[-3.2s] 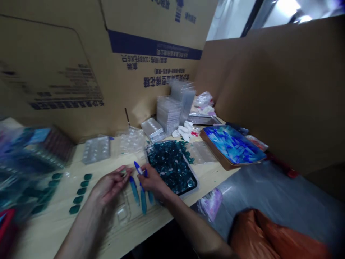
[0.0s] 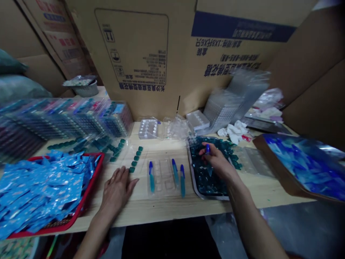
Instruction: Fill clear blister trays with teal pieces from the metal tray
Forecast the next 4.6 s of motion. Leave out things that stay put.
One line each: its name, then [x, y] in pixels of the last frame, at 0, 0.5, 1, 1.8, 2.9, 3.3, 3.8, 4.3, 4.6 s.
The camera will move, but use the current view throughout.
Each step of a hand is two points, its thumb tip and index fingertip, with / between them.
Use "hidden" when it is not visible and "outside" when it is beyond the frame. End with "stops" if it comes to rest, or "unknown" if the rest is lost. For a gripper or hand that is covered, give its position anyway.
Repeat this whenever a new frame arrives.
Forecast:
clear blister tray: [180, 128] [183, 126] [151, 148] [155, 159] [155, 149] [156, 155] [160, 153] [168, 152] [168, 152]
teal pen with blue cap: [151, 177] [151, 177] [151, 177] [151, 177] [151, 177] [151, 177] [151, 177] [151, 177] [151, 167]
teal pen with blue cap: [208, 150] [196, 130] [187, 149] [163, 151] [185, 140] [165, 147] [184, 139] [170, 150] [172, 147]
left hand: [134, 179]/[129, 169] [153, 165]/[153, 162] [156, 156]/[151, 150] [158, 162]/[153, 162] [149, 163]/[157, 163] [156, 171]/[163, 171] [160, 170]/[163, 156] [160, 203]/[165, 187] [159, 188]/[161, 175]
right hand: [203, 156]/[202, 142] [193, 136]/[191, 127] [186, 158]/[175, 143] [168, 149]/[164, 137] [185, 146]/[178, 135] [176, 147]/[172, 132] [183, 138]/[180, 134] [173, 148]/[170, 141] [185, 167]/[180, 151]

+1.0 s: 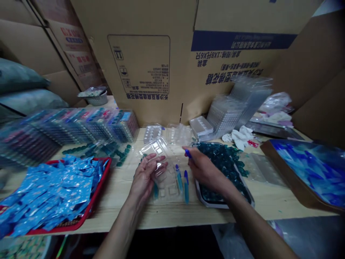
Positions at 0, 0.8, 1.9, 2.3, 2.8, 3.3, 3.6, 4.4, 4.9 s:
clear blister tray: [155, 153] [159, 164] [159, 155] [160, 161] [164, 159] [172, 158] stops
teal pen with blue cap: [156, 189] [156, 189] [156, 189] [156, 189] [156, 189] [156, 189] [154, 172] [151, 180] [150, 183]
teal pen with blue cap: [179, 178] [179, 178] [179, 178] [179, 178] [179, 178] [179, 178] [179, 178] [192, 133] [193, 139]
teal pen with blue cap: [189, 155] [167, 156] [188, 147] [168, 153] [188, 145] [174, 156] [176, 152] stops
left hand: [159, 161]/[155, 156] [161, 168]/[157, 167] [153, 168]/[160, 169] [160, 176]/[166, 177] [164, 175]/[167, 161] [163, 209]/[169, 193] [162, 194]/[165, 181] [167, 171]/[170, 164] [149, 207]/[151, 190]
right hand: [189, 164]/[178, 149] [171, 155]/[168, 143] [188, 152]/[181, 142] [179, 153]/[175, 139] [186, 145]/[184, 140] [177, 154]/[174, 147] [188, 173]/[184, 157] [193, 141]/[192, 134] [187, 173]/[180, 165]

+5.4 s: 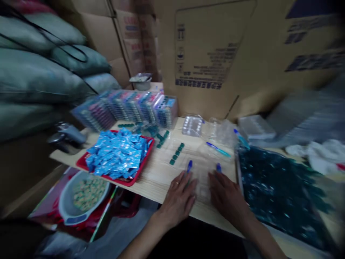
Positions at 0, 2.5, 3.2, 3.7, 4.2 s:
teal pen with blue cap: [219, 170] [219, 170] [224, 183] [223, 198] [223, 198]
small blue packet: hidden [215, 157] [218, 158] [218, 158] [219, 162]
right hand: [212, 188]/[207, 175] [228, 169]/[221, 165] [229, 203]/[220, 193] [257, 170]/[255, 154] [258, 171]/[256, 161]

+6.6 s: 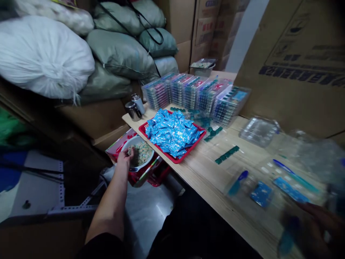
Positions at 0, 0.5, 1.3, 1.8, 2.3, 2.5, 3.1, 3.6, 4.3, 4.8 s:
small green and yellow piece: hidden hidden [293, 183] [284, 183] [283, 181] [305, 187] [292, 196] [296, 196] [284, 204] [276, 209]
small green and yellow piece: hidden hidden [262, 186] [256, 185] [254, 186] [256, 184] [264, 178] [257, 181] [264, 183] [269, 185]

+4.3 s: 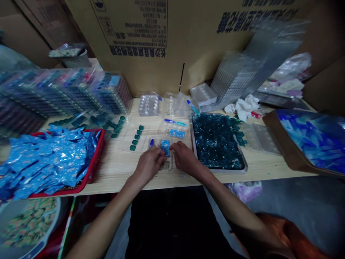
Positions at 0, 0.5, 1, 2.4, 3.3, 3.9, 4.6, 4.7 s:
small green and yellow piece: [165, 157] [163, 164] stops
small green and yellow piece: [156, 151] [160, 150] [160, 149] hidden [152, 142] [161, 140] [151, 131] [151, 127]
left hand: [164, 156]/[166, 157] [164, 150]/[160, 145] [162, 147]/[160, 147] [161, 164]/[164, 164] [154, 142]/[152, 140] [163, 141]/[159, 138] [156, 133]/[153, 130] [154, 127]/[150, 125]
right hand: [176, 154]/[169, 150] [164, 152]/[163, 153] [166, 149]/[164, 147] [172, 149]/[168, 148] [162, 146]/[162, 146] [163, 141]/[161, 135] [174, 146]/[168, 138] [179, 146]/[173, 141]

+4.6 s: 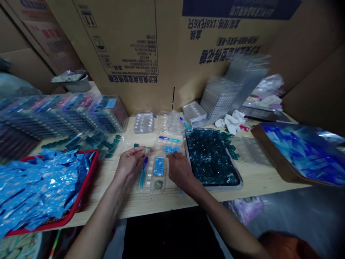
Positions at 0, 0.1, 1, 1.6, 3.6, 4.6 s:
small green and yellow piece: [147, 150] [147, 146] [154, 146] [158, 146] [155, 146] hidden
left hand: [152, 152]/[149, 148] [150, 147]/[146, 144] [158, 145]/[158, 145] [160, 148]/[161, 141] [106, 185]/[109, 173] [123, 162]/[108, 153]
right hand: [170, 164]/[164, 156] [175, 164]/[169, 159] [179, 161]/[172, 154] [163, 149]/[158, 143] [166, 144]/[160, 141] [144, 147]/[138, 145]

